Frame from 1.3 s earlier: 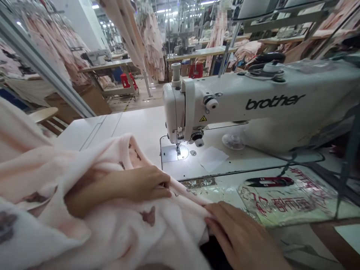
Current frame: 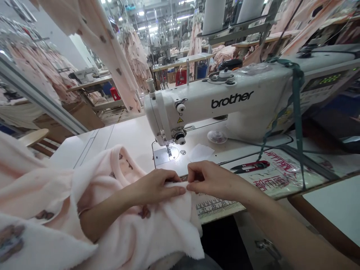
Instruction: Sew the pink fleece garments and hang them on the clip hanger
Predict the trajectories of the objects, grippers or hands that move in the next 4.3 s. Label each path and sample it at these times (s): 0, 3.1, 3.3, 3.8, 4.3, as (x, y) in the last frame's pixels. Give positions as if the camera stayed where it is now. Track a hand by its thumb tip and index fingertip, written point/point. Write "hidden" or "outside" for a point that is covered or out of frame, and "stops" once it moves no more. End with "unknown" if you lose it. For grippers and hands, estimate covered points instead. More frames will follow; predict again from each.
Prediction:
pink fleece garment with bear print: (107, 206) (113, 192) stops
left hand: (185, 190)/(180, 190) (165, 152)/(159, 156) (165, 150)/(161, 155) stops
right hand: (191, 186)/(194, 186) (182, 151)/(177, 149) (184, 167)/(177, 161) (182, 166)/(176, 165) (188, 159)/(184, 164)

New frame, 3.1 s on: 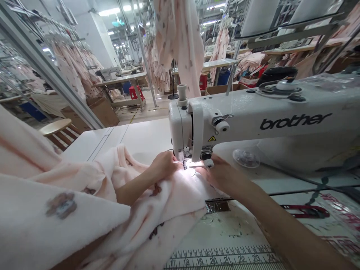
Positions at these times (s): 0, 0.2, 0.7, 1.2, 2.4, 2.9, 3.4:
pink fleece garment with bear print: (118, 206) (118, 204) (119, 204) (120, 202) (120, 194) (123, 190) (110, 205)
left hand: (179, 166)/(173, 170) (180, 164)/(175, 169) (181, 164)/(176, 169) (179, 165)/(176, 166) (180, 165)/(177, 166) (176, 159)/(175, 160) unknown
right hand: (201, 170)/(195, 166) (204, 194)/(196, 183) (202, 191)/(194, 188) (209, 184)/(203, 189) (201, 190)/(193, 194) (189, 194)/(180, 181) (181, 196)/(176, 188)

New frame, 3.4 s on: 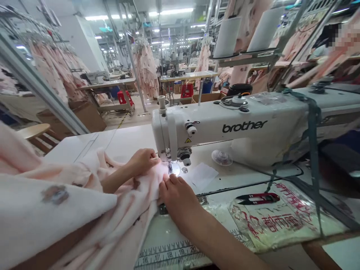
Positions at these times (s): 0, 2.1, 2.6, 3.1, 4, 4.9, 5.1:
pink fleece garment with bear print: (96, 206) outside stops
pink fleece garment with bear print: hidden outside hidden hidden hidden (97, 234) (96, 241)

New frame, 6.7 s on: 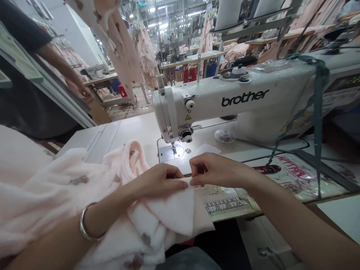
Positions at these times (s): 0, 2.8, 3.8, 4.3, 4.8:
pink fleece garment with bear print: (107, 199) (115, 183) (113, 183) (118, 171) (113, 179)
left hand: (188, 184)/(181, 189) (170, 148)/(169, 150) (169, 148)/(168, 150) unknown
right hand: (193, 185)/(198, 181) (186, 157)/(179, 162) (189, 163)/(186, 172) (184, 167)/(177, 170) (179, 170)/(172, 163)

